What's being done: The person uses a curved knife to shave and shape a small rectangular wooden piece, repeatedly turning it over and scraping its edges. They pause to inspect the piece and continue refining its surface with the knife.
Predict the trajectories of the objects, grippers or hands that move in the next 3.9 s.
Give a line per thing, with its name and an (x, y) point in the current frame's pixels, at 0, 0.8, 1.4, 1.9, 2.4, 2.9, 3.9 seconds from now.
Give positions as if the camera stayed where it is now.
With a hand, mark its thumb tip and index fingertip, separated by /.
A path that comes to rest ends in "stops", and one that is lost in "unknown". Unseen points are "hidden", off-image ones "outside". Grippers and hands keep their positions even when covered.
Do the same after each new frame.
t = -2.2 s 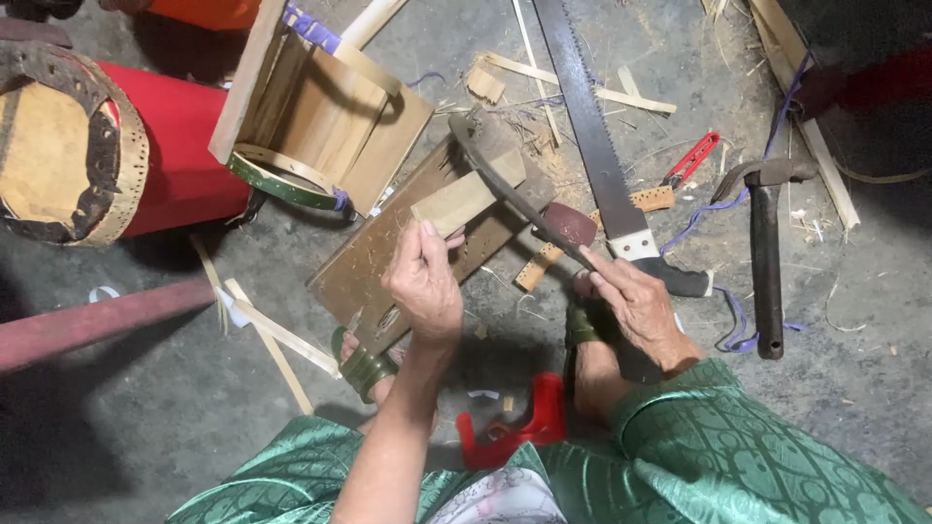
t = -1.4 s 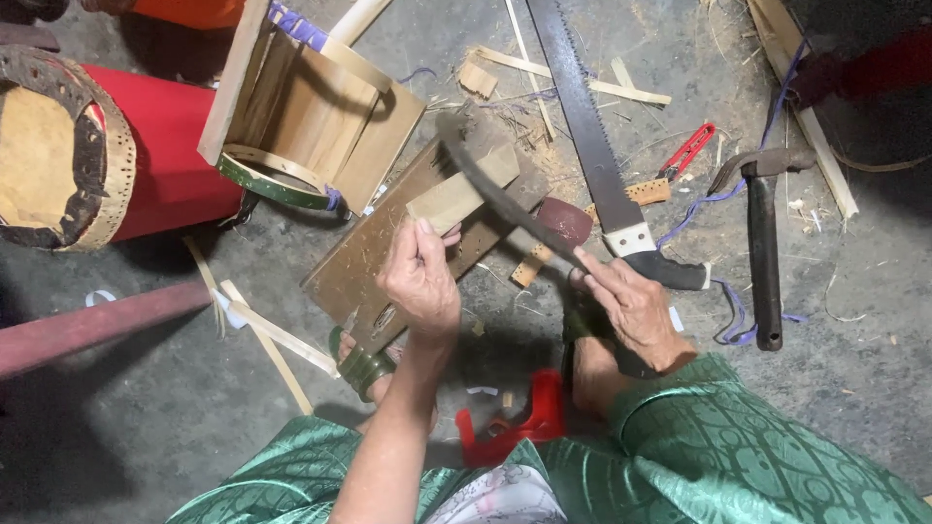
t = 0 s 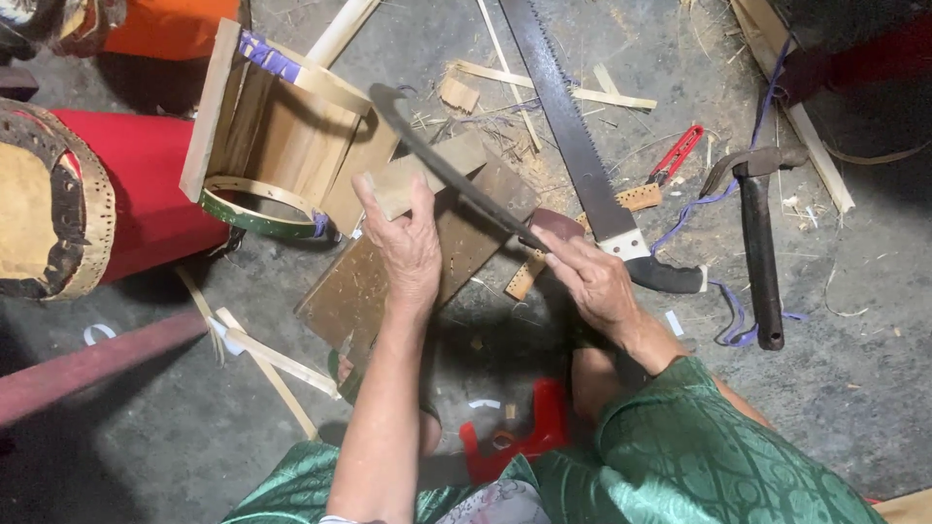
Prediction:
curved hooked knife: (484, 204) (505, 198) (493, 201) (519, 193) (503, 203) (518, 199) (515, 198)
right hand: (552, 261)/(537, 237) (560, 254)/(546, 228) (561, 256)/(545, 233) (575, 253)/(563, 227) (568, 259)/(556, 234) (576, 257)/(565, 233) (574, 255)/(563, 230)

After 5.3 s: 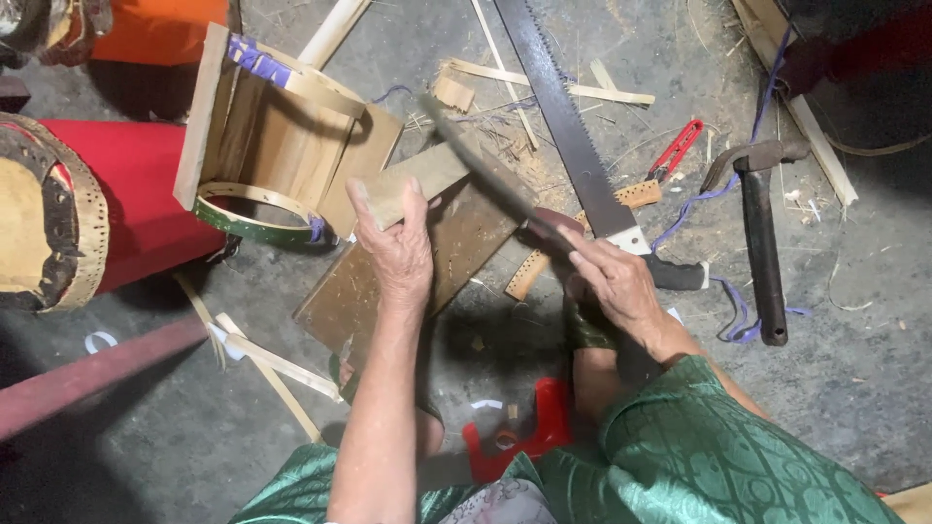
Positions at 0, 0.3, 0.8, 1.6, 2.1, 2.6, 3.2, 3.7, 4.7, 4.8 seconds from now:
curved hooked knife: (513, 202) (493, 212) (518, 195) (509, 211) (522, 202) (504, 214) (591, 177) (575, 168) (535, 220) (534, 219)
small rectangular wooden slat: (417, 182) (418, 180) (418, 179) (412, 189) (424, 182) (425, 178) (428, 256) (462, 296) (431, 215) (432, 210)
left hand: (421, 189)/(385, 174) (421, 186)/(387, 175) (426, 188)/(390, 175) (428, 191)/(384, 178) (425, 194)/(398, 179) (418, 189)/(392, 175) (378, 237)/(359, 213) (433, 243)/(443, 228) (427, 235)/(415, 201) (427, 228)/(407, 203)
right hand: (573, 258)/(560, 232) (568, 269)/(556, 246) (580, 253)/(567, 231) (570, 266)/(554, 238) (576, 254)/(563, 228) (573, 273)/(558, 249) (638, 251)/(629, 227) (636, 270)/(626, 239) (589, 271)/(576, 244) (589, 269)/(575, 244)

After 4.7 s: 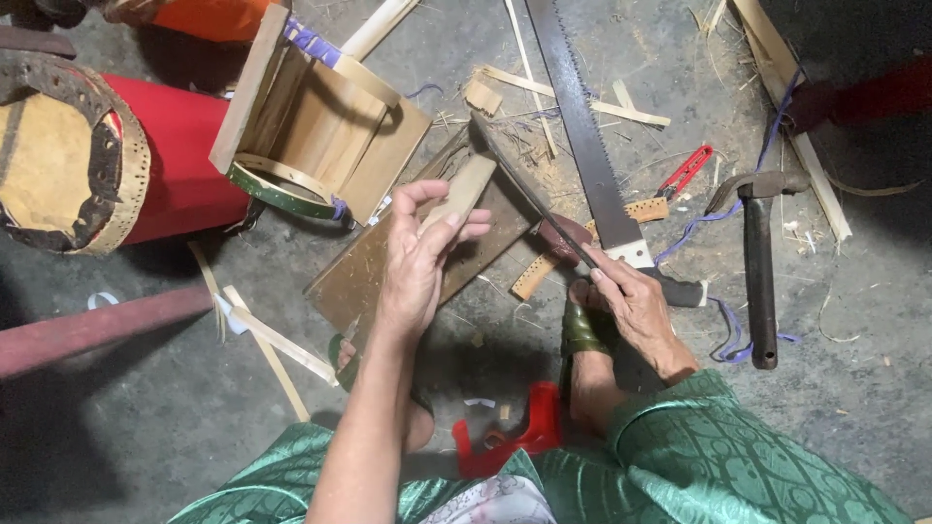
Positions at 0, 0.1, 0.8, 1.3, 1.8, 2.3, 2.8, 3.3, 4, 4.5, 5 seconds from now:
curved hooked knife: (549, 220) (548, 218) (524, 220) (538, 214) (536, 212) (537, 206) (538, 208) (534, 207) (536, 196) stops
small rectangular wooden slat: (459, 196) (461, 191) (481, 166) (474, 171) (465, 167) (462, 171) (464, 169) (461, 166) (457, 146) stops
left hand: (454, 213)/(444, 184) (456, 206)/(437, 183) (479, 168)/(451, 174) (484, 168)/(455, 172) (486, 158)/(458, 164) (489, 160)/(462, 169) (488, 159)/(462, 170) (483, 159)/(459, 166) (468, 129)/(444, 136) (472, 129)/(447, 138) (476, 130)/(450, 138)
right hand: (595, 272)/(585, 247) (596, 271)/(585, 246) (587, 279)/(572, 250) (587, 274)/(572, 250) (591, 278)/(574, 253) (591, 275)/(578, 253) (588, 275)/(574, 251) (582, 274)/(569, 249) (581, 257)/(565, 231) (582, 254)/(566, 228) (587, 260)/(572, 234)

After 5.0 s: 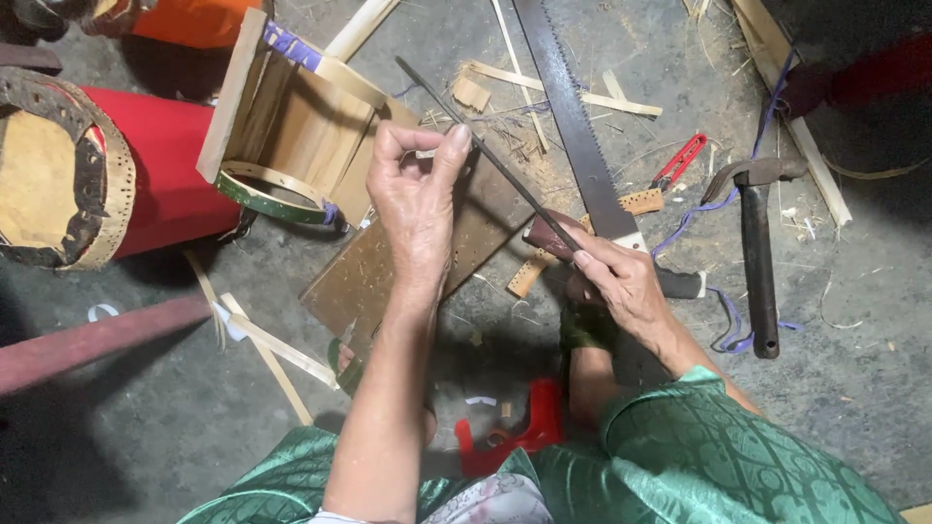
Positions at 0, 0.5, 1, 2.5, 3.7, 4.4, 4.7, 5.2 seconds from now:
curved hooked knife: (524, 195) (531, 190) (529, 190) (531, 193) (531, 193) (530, 195) (556, 186) (569, 188)
small rectangular wooden slat: (447, 143) (451, 142) (447, 141) (449, 138) (446, 140) (454, 145) (463, 186) (505, 162)
left hand: (461, 128)/(436, 137) (464, 127)/(440, 138) (463, 126)/(439, 137) (466, 122)/(441, 134) (466, 122)/(442, 132) (467, 131)/(443, 142) (484, 231)/(443, 188) (483, 211)/(462, 200)
right hand: (582, 255)/(565, 229) (578, 248)/(563, 222) (581, 258)/(566, 233) (579, 250)/(567, 226) (586, 256)/(571, 236) (576, 252)/(565, 228) (597, 256)/(586, 233) (609, 259)/(597, 239)

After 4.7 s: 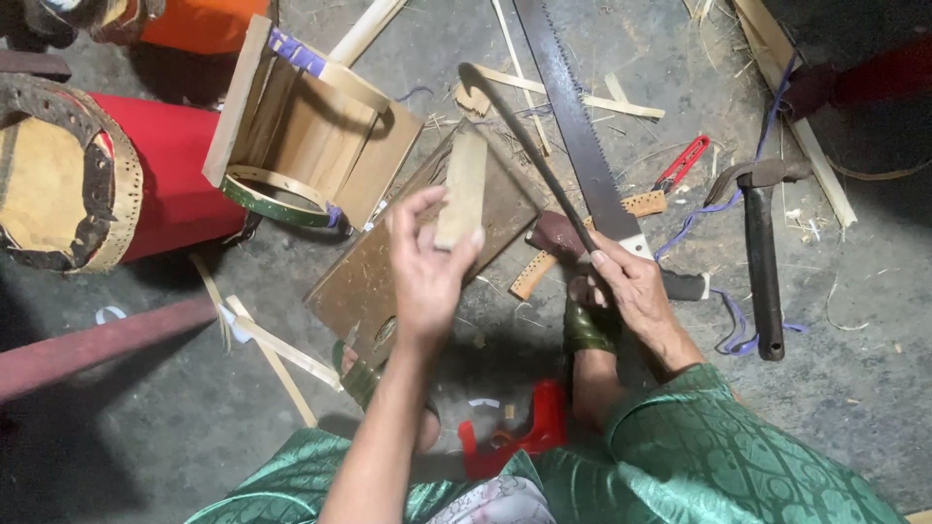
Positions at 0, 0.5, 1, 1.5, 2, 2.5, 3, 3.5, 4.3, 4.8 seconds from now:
curved hooked knife: (556, 188) (570, 190) (592, 187) (629, 166) (638, 173) (640, 173) (584, 212) (542, 259) (611, 167) (536, 215)
small rectangular wooden slat: (463, 189) (506, 164) (513, 140) (526, 138) (536, 145) (541, 190) (490, 221) (478, 228) (472, 207) (454, 192)
left hand: (484, 233)/(443, 191) (484, 213)/(463, 202) (526, 194)/(503, 168) (535, 195)/(510, 159) (547, 187)/(523, 134) (538, 257)/(529, 197) (505, 282)/(492, 233) (460, 271)/(483, 265) (472, 236)/(462, 225) (475, 197)/(452, 192)
right hand: (598, 256)/(587, 235) (611, 260)/(598, 240) (627, 260)/(615, 238) (657, 259)/(647, 233) (649, 265)/(657, 237) (671, 262)/(676, 232) (663, 281)/(661, 253) (633, 290)/(625, 270) (661, 280)/(659, 244) (592, 277)/(579, 251)

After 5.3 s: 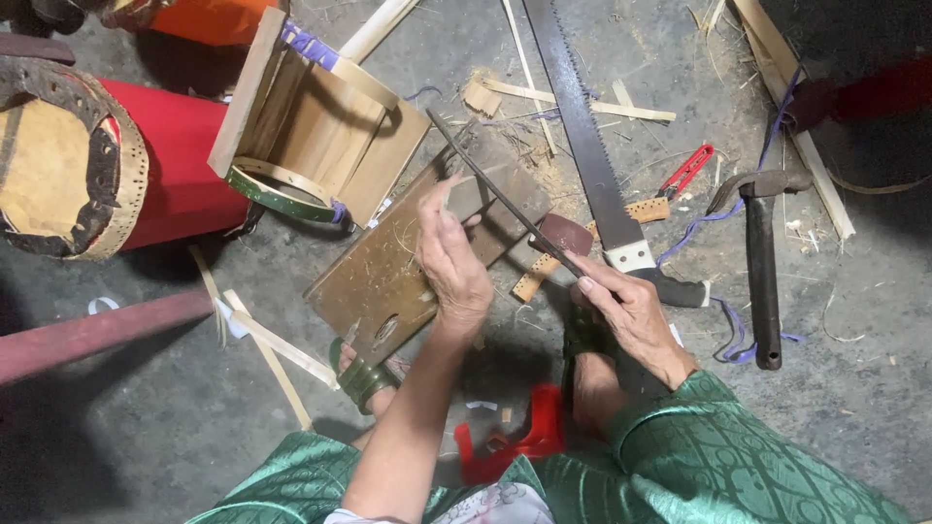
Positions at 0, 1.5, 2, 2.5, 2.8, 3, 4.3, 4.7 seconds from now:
left hand: (444, 223)/(451, 180) (433, 182)/(445, 183) (430, 180)/(441, 190) (437, 177)/(446, 185) (439, 180)/(451, 189) (418, 182)/(434, 191) (432, 177)/(443, 184) (427, 176)/(435, 183)

